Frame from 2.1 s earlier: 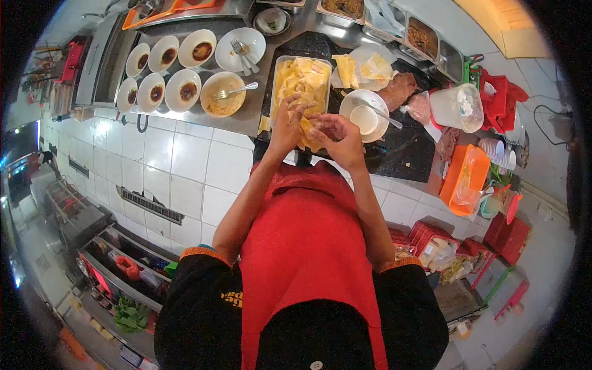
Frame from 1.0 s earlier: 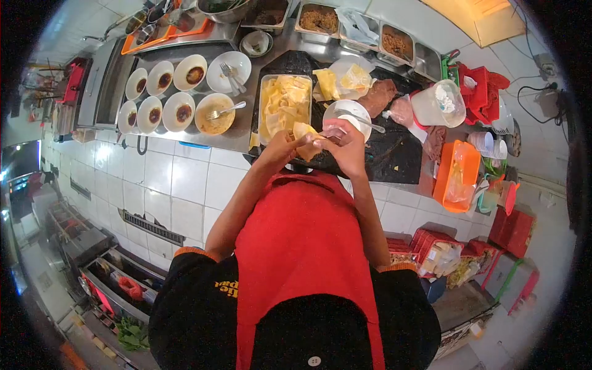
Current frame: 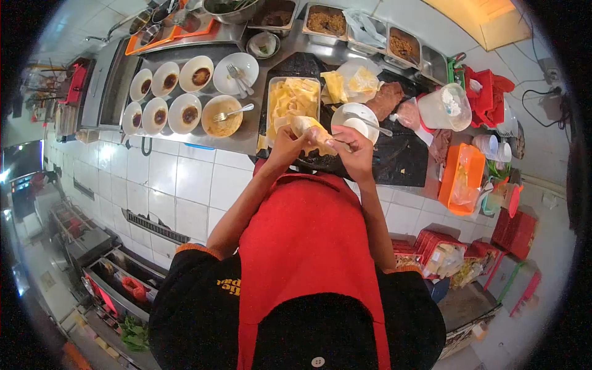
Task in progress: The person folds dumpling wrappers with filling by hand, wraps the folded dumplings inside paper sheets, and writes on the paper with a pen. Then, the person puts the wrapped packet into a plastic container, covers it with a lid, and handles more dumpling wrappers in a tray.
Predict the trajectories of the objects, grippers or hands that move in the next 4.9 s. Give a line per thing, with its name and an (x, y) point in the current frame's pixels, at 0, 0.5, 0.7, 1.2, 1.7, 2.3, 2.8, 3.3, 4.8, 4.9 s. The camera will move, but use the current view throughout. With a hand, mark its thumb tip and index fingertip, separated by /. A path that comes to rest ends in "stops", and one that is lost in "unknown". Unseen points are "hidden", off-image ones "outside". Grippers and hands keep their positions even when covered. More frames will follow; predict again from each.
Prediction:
yellow dumpling wrapper: (312, 134) (300, 133) (300, 133) (299, 96) (310, 101) hidden hidden hidden hidden hidden
left hand: (315, 134)/(314, 131) (303, 124)/(303, 121) (297, 127)/(296, 122) (290, 91)/(289, 83) (309, 94)/(306, 79) (294, 100)/(287, 80) (295, 101)/(291, 82) (288, 98)/(281, 85) (243, 151)/(234, 139) (243, 151)/(234, 140)
right hand: (331, 143)/(331, 132) (313, 125)/(313, 111) (307, 129)/(307, 119) (301, 89)/(302, 85) (318, 102)/(320, 95) (360, 126)/(365, 120) (331, 108)/(339, 95) (451, 115)/(443, 103) (301, 125)/(294, 118) (300, 133)/(291, 126)

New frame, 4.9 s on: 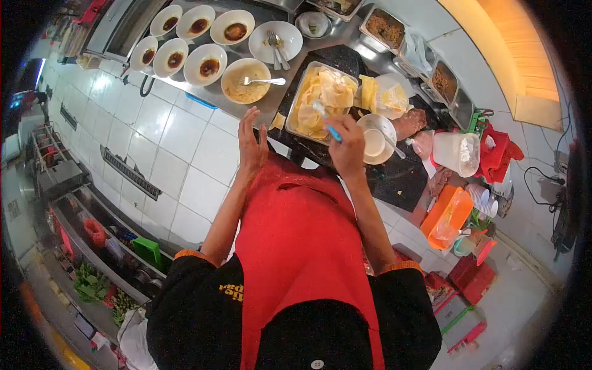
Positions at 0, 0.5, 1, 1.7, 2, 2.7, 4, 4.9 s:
blue-handled spoon: (327, 121) (331, 124) (462, 145) hidden hidden hidden hidden hidden
bunch of yellow dumpling wrappers: (393, 98) (393, 98) (393, 98) (393, 98) (396, 99) (384, 109) (314, 143) (295, 131)
left hand: (262, 126)/(257, 112) (298, 124)/(297, 110) (314, 125)/(315, 111) (291, 136)/(292, 125) (292, 138)/(294, 127) (390, 111)/(387, 91) (321, 135)/(323, 133) (294, 115)/(300, 118)
right hand: (333, 130)/(327, 120) (339, 136)/(334, 124) (464, 149)/(466, 145) (465, 164)/(471, 160) (415, 111)/(419, 110) (410, 111)/(414, 103) (340, 133)/(341, 117) (372, 90)/(381, 85)

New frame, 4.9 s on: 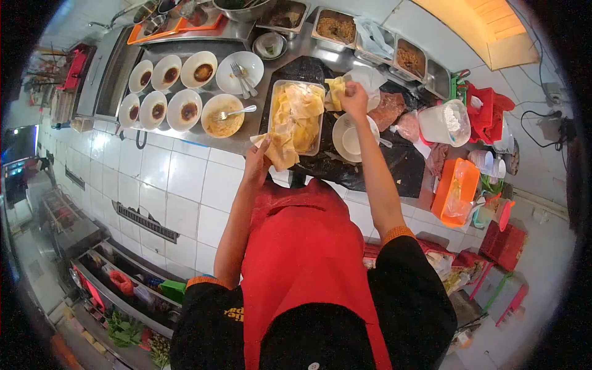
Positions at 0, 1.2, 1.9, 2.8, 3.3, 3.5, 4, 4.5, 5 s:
bunch of yellow dumpling wrappers: (278, 150) (285, 143) (288, 136) (290, 143) (276, 148) (263, 154) (275, 150) (284, 139) (311, 142)
folded stack of yellow wrappers: (335, 93) (332, 93) (332, 93) (332, 93) (332, 93) (332, 93) (336, 90) (352, 81) (342, 160)
left hand: (267, 137)/(275, 137) (260, 127)/(283, 124) (250, 130)/(268, 125) (266, 129)/(286, 126) (239, 124)/(272, 118) (242, 127)/(277, 119) (262, 143)/(280, 125) (270, 132)/(289, 113) (288, 108)/(312, 106)
right hand: (339, 90)/(346, 83) (292, 159)/(291, 147) (319, 130)/(320, 116) (301, 133)/(302, 122) (275, 151)/(275, 131) (271, 142)/(272, 125) (335, 93)/(345, 88) (353, 86)/(363, 71) (338, 141)/(324, 124)

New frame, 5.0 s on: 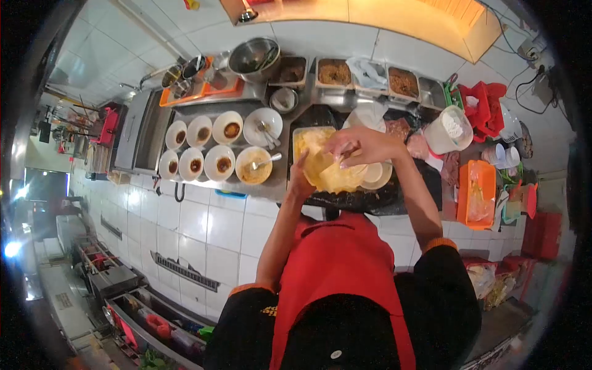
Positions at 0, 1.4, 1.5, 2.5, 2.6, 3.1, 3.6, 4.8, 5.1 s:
bunch of yellow dumpling wrappers: (326, 172) (332, 174) (332, 175) (331, 178) (334, 179) (332, 177) (337, 171) (291, 193) (296, 183)
left hand: (304, 150)/(324, 145) (307, 158)/(327, 154) (305, 159)/(328, 154) (336, 170)/(331, 165) (338, 171)/(335, 167) (336, 169)/(333, 164) (335, 158)/(334, 156) (272, 182)/(286, 174) (280, 174)/(292, 165)
right hand: (344, 165)/(329, 154) (353, 157)/(352, 144) (346, 162)/(344, 149) (362, 178)/(364, 166) (352, 180)/(351, 165) (348, 178)/(350, 165) (354, 166)/(358, 158) (318, 144)/(318, 138) (317, 149)/(321, 142)

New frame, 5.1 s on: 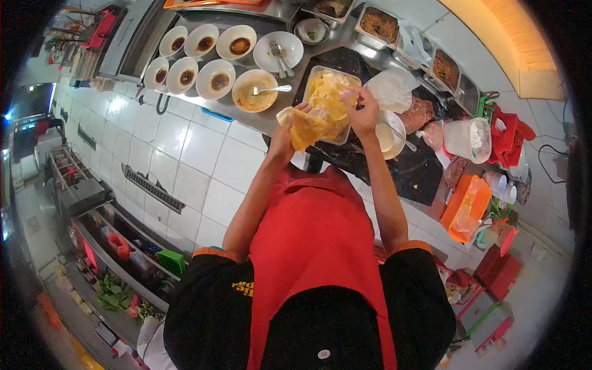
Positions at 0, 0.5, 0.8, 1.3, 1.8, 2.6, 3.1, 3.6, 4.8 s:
bunch of yellow dumpling wrappers: (303, 127) (321, 123) (326, 124) (330, 127) (332, 132) (299, 121) (336, 123) (349, 129) (343, 136)
left hand: (288, 110)/(304, 104) (329, 118)/(329, 112) (343, 124)/(338, 114) (338, 117)/(333, 111) (342, 129)/(337, 118) (301, 104)/(312, 100) (346, 125)/(343, 124) (357, 133)/(353, 128) (333, 129)/(330, 129)
right hand: (340, 97)/(347, 90) (344, 126)/(351, 119) (347, 130)/(346, 113) (352, 132)/(357, 118) (352, 129)/(353, 116) (343, 98)/(351, 93) (351, 129)/(356, 118) (362, 142)/(366, 122) (351, 127)/(353, 122)

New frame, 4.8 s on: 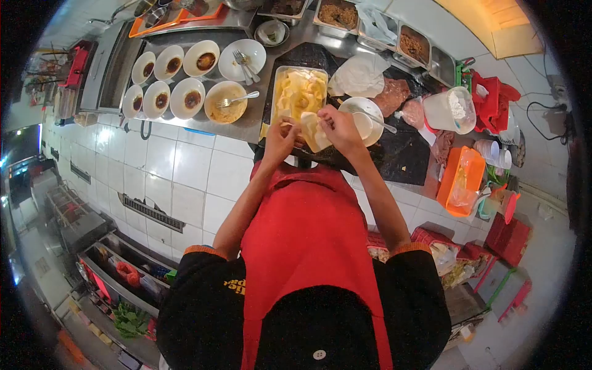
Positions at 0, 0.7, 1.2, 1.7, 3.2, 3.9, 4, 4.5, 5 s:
bunch of yellow dumpling wrappers: (314, 131) (307, 114) hidden hidden hidden hidden hidden hidden hidden
yellow dumpling wrapper: hidden hidden hidden hidden (303, 100) (313, 125) (318, 127) (322, 125) (329, 136)
left hand: (303, 126)/(301, 126) (306, 105)/(298, 87) (309, 99)/(302, 77) (272, 95)/(272, 80) (288, 108)/(281, 95) (321, 119)/(315, 117) (326, 124)/(316, 123) (326, 120)/(325, 119) (327, 127)/(329, 121)
right hand: (321, 121)/(322, 115) (316, 112)/(321, 108) (310, 102)/(316, 87) (388, 104)/(393, 102) (316, 96)/(320, 82) (352, 137)/(355, 123) (341, 139)/(343, 121) (337, 131)/(340, 117) (341, 125)/(343, 111)

